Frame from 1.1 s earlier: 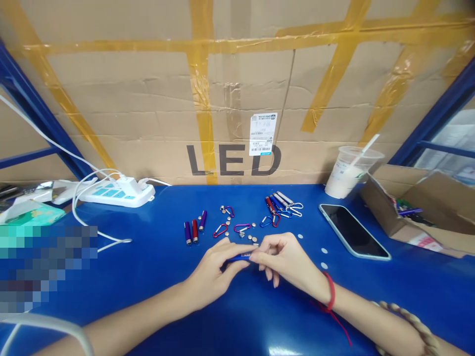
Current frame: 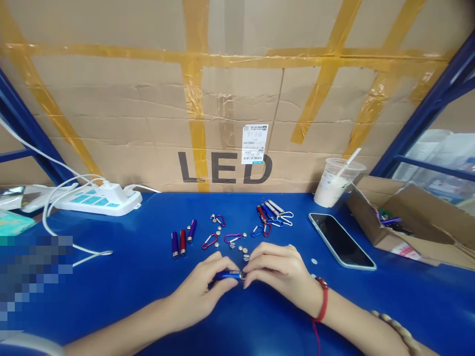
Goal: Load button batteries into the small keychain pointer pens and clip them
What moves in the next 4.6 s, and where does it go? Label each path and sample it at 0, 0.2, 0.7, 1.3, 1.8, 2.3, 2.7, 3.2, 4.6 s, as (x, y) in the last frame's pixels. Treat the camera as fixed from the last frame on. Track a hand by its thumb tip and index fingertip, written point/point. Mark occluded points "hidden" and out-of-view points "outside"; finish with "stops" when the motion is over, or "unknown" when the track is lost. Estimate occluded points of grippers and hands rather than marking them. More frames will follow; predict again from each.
blue pointer pen: (229, 276) (229, 276) (230, 276) (230, 272) (230, 277) (231, 278) (233, 279) (232, 278) (230, 261)
left hand: (236, 275)/(239, 284) (235, 276)/(238, 283) (235, 276)/(243, 276) (234, 272)/(242, 273) (233, 277)/(242, 279) (232, 279)/(246, 267) (233, 280)/(246, 269) (232, 278)/(245, 272) (229, 263)/(236, 246)
right hand: (246, 279)/(243, 279) (240, 279)/(244, 280) (240, 273)/(248, 289) (243, 273)/(242, 270) (243, 273)/(240, 280) (238, 276)/(244, 282) (237, 274)/(248, 287) (238, 273)/(242, 284) (250, 261)/(243, 264)

